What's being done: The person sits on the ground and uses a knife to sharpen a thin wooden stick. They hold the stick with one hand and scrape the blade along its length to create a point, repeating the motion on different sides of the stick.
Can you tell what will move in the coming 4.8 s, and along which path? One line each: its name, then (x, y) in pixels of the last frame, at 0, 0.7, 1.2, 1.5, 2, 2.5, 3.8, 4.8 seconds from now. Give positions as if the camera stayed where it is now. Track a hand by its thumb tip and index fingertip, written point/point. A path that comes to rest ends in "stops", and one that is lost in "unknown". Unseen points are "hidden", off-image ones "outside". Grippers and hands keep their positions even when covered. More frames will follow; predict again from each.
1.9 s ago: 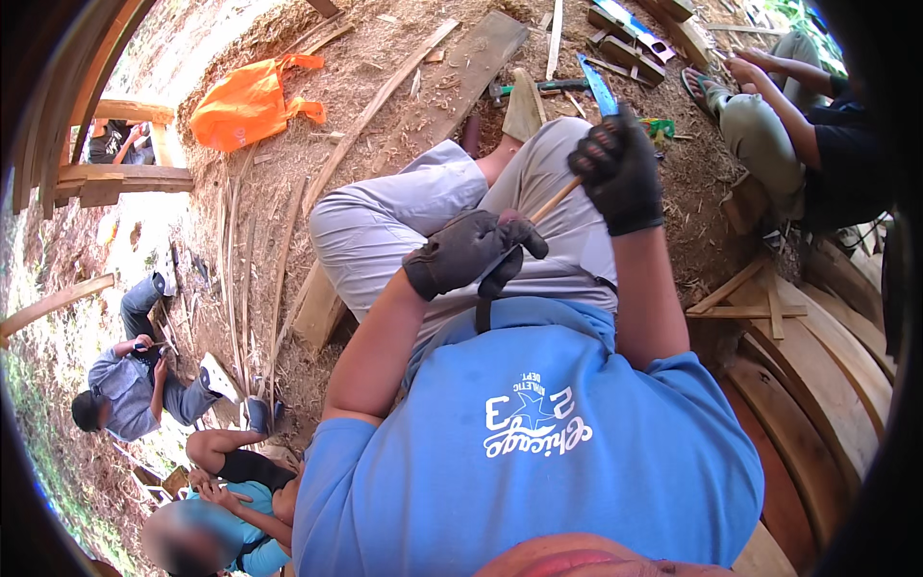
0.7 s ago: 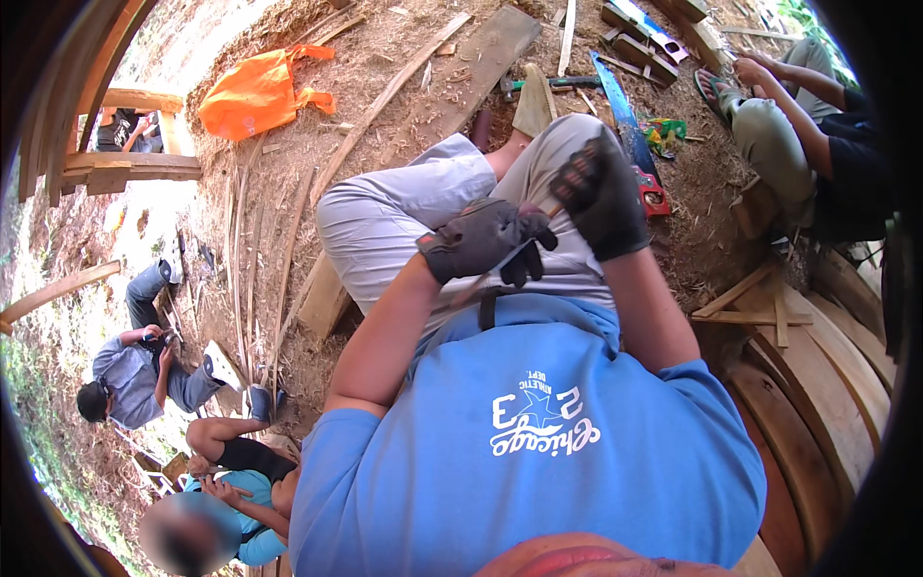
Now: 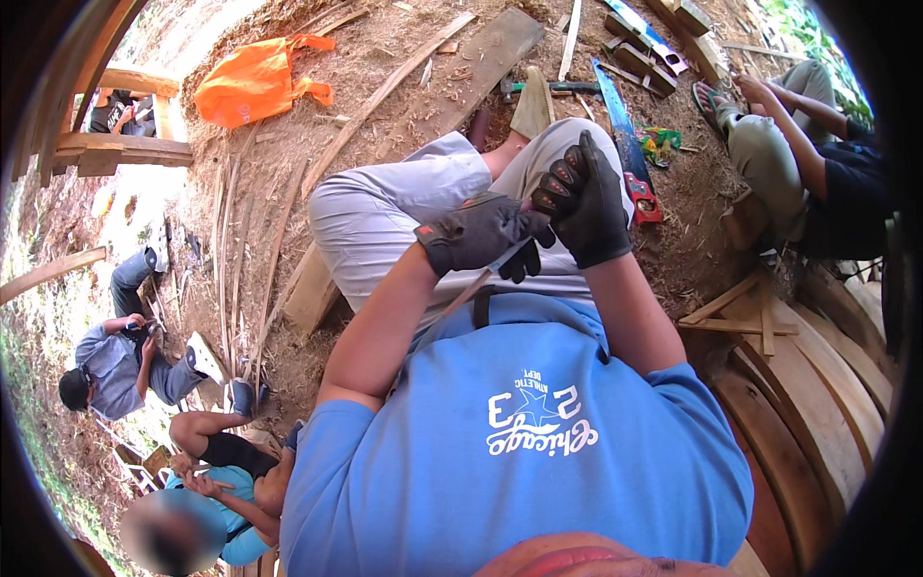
thin wooden stick: (483, 278) (552, 200) (550, 206) (548, 219) (544, 242) (533, 237) (533, 228) hidden
left hand: (544, 210)/(548, 246) (536, 208)/(530, 209) (527, 213)/(523, 210) (523, 239)/(526, 227) (542, 249)/(548, 232) (525, 251)/(524, 235) (514, 235)/(525, 219) (541, 233)/(553, 213)
right hand: (588, 137)/(580, 163) (657, 114)/(650, 151) (656, 123)/(643, 161) (644, 136)/(630, 187) (618, 149)/(599, 198) (588, 161)/(579, 206) (627, 135)/(619, 191) (624, 136)/(615, 191)

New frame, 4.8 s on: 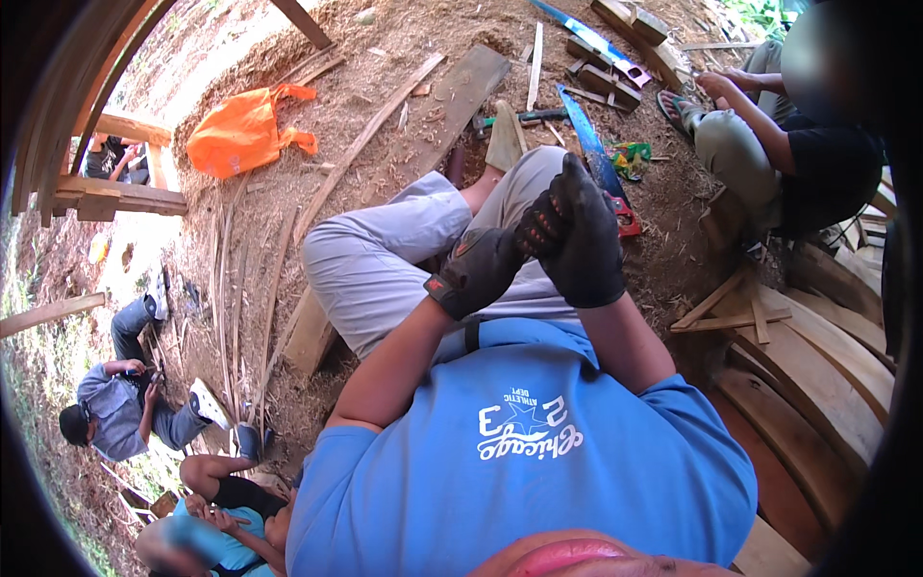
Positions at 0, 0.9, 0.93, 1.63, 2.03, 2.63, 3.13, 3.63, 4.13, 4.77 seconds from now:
thin wooden stick: hidden (532, 236) (538, 235) (569, 209) (582, 198) (550, 252) (545, 250) (499, 199) (476, 153) (461, 159)
small piece of brown sandpaper: hidden hidden hidden hidden (439, 293) hidden hidden hidden (453, 257) (454, 260)
left hand: (519, 260)/(528, 240) (499, 260)/(503, 244) (495, 263)/(499, 247) (487, 272)/(486, 260) (438, 270)/(449, 273) (456, 315)/(468, 303) (441, 293)/(459, 302) (433, 264)/(454, 264) (438, 233)/(434, 212) (424, 214)/(434, 215)
right hand: (578, 158)/(575, 210) (625, 137)/(614, 185) (636, 130)/(626, 177) (675, 95)/(677, 143) (722, 128)/(720, 161) (737, 168)/(721, 214) (686, 172)/(673, 206) (510, 259)/(505, 254) (447, 258)/(444, 232) (463, 250)/(470, 237)

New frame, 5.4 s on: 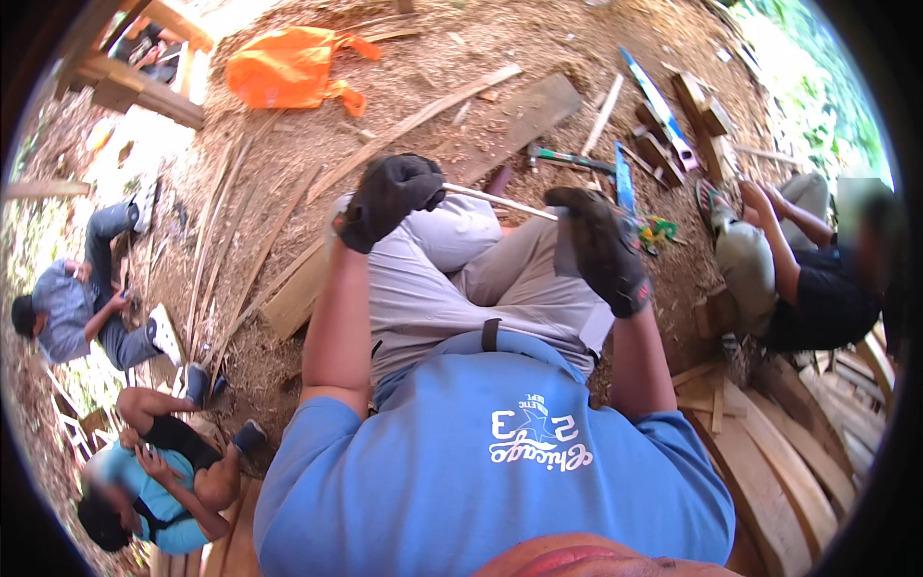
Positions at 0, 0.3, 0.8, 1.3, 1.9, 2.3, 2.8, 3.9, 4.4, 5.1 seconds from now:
thin wooden stick: (490, 198) (484, 231) (515, 199) (441, 224) (387, 245) (378, 264) (423, 261) (454, 180) stops
small piece of brown sandpaper: (567, 248) (526, 237) hidden hidden hidden hidden (510, 244) (464, 177) (465, 183) (464, 175)
left hand: (442, 185)/(426, 203) (451, 199)/(436, 215) (528, 216)/(520, 207) (443, 206)/(459, 217) (378, 229)/(394, 221) (362, 237)/(387, 227) (422, 245)/(439, 242) (457, 184)/(465, 189) stops
right hand: (575, 216)/(556, 194) (497, 262)/(510, 243) (504, 240)/(502, 229) (585, 202)/(581, 198) (616, 257)/(616, 256) (636, 200)/(638, 183) (508, 209)/(494, 190) (465, 174)/(471, 164) (468, 195)/(460, 175) (462, 183)/(461, 189)

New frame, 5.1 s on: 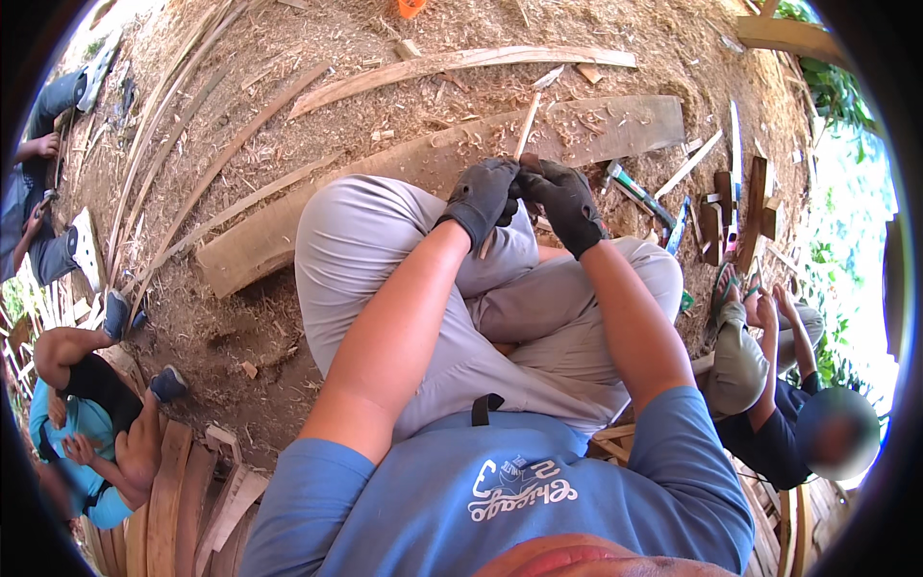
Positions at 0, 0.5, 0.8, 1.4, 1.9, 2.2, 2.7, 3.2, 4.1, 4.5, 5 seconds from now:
thin wooden stick: (516, 156) (526, 160) (523, 156) (532, 132) (532, 140) (516, 162) (521, 165) (525, 165) (541, 132) (527, 169) (532, 170)
small piece of brown sandpaper: (529, 163) (543, 117) (526, 121) (526, 149) (525, 156) (526, 134) (539, 118) (575, 103) (513, 152) (548, 118) (553, 121)
left hand: (513, 168)/(522, 175) (519, 179)/(531, 190) (518, 173)/(530, 185) (516, 176)/(523, 189) (514, 179)/(520, 189) (511, 179)/(519, 188) (514, 180)/(525, 190) (514, 183)/(526, 196) (515, 187)/(524, 197) (518, 195)/(522, 204) (518, 190)/(528, 203)
right hand: (524, 173)/(516, 178) (543, 151)/(541, 126) (541, 162)/(528, 129) (531, 177)/(524, 161) (523, 168)/(516, 162) (525, 146)/(522, 138) (536, 141)/(526, 128) (573, 117)/(567, 101) (532, 163)/(523, 144) (533, 166)/(539, 144) (548, 142)/(539, 128)

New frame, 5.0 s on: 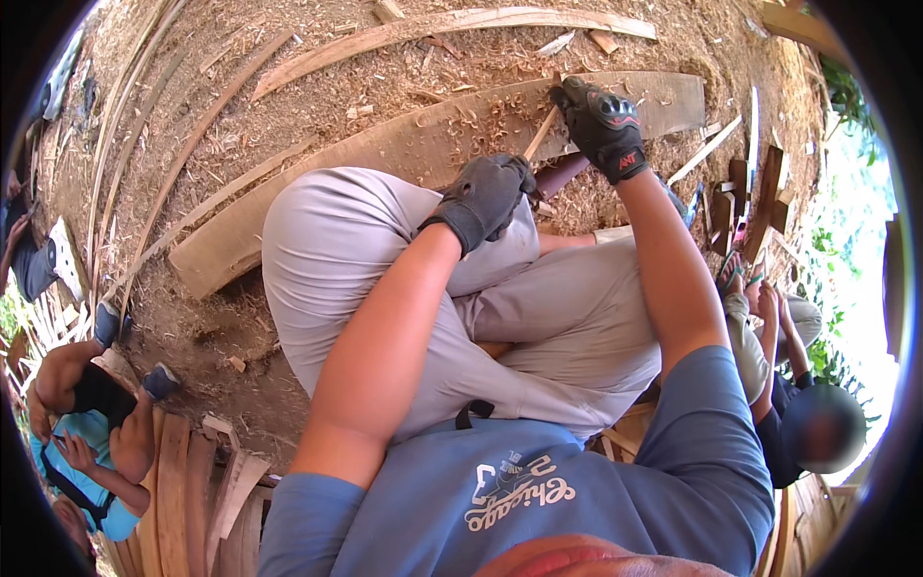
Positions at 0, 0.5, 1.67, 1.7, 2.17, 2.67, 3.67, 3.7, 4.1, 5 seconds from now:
thin wooden stick: (531, 151) (527, 153) (558, 96) (556, 94) (512, 117) (503, 125) (509, 133) (511, 132) (538, 81) (535, 93)
small piece of brown sandpaper: (557, 94) (553, 88) (513, 128) (511, 127) (562, 121) (553, 134) (561, 93) (555, 91) (517, 99) (508, 119)
left hand: (515, 174)/(526, 189) (516, 174)/(523, 189) (513, 186)/(512, 183) (515, 184)/(512, 182) (520, 127)/(528, 160) (531, 138)/(526, 152) (506, 152)/(515, 166) (506, 153)/(514, 166) (505, 154)/(509, 161) (501, 158)/(508, 174)
right hand: (549, 117)/(540, 102) (546, 113)/(550, 113) (520, 154)/(514, 137) (520, 154)/(515, 138) (579, 131)/(560, 124) (546, 186)/(547, 144) (566, 105)/(562, 99) (558, 106)/(556, 99) (511, 121)/(512, 114) (510, 130)/(509, 124)

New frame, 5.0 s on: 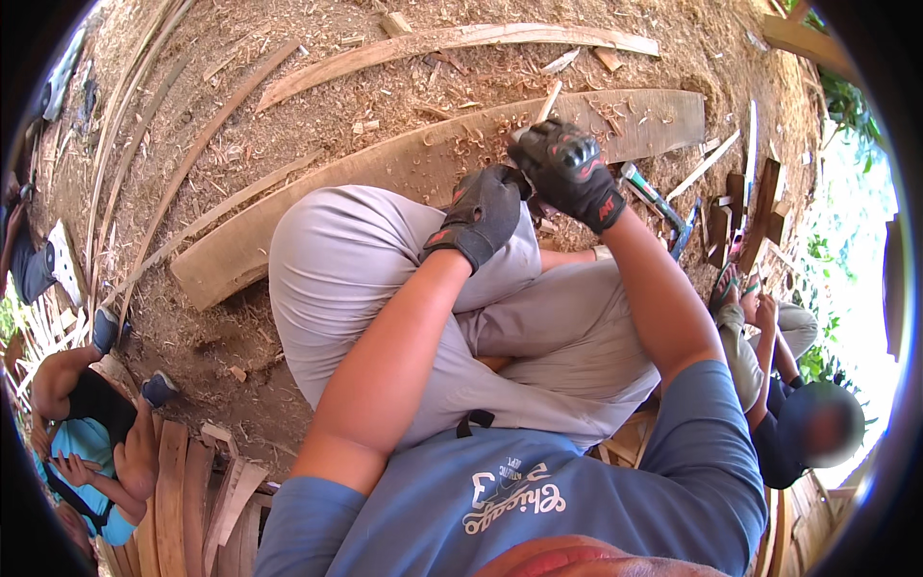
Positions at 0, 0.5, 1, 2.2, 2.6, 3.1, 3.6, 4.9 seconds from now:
thin wooden stick: (545, 111) (518, 162) (511, 110) (528, 157) (525, 161) (538, 123) (533, 160) (578, 118)
small piece of brown sandpaper: (518, 137) (524, 113) (525, 146) (572, 91) (533, 116) (507, 143) (559, 89) (553, 126)
left hand: (510, 175)/(515, 191) (504, 182)/(513, 190) (500, 133)/(508, 153) (519, 176)/(532, 191) (516, 178)/(525, 191) (508, 182)/(509, 189) (522, 186)/(524, 188) (525, 189)/(519, 198)
right hand: (519, 148)/(519, 142) (518, 142)/(519, 125) (524, 194)/(518, 175) (579, 116)/(570, 100) (529, 141)/(533, 128) (524, 152)/(528, 150) (548, 133)/(554, 126) (540, 142)/(546, 144)

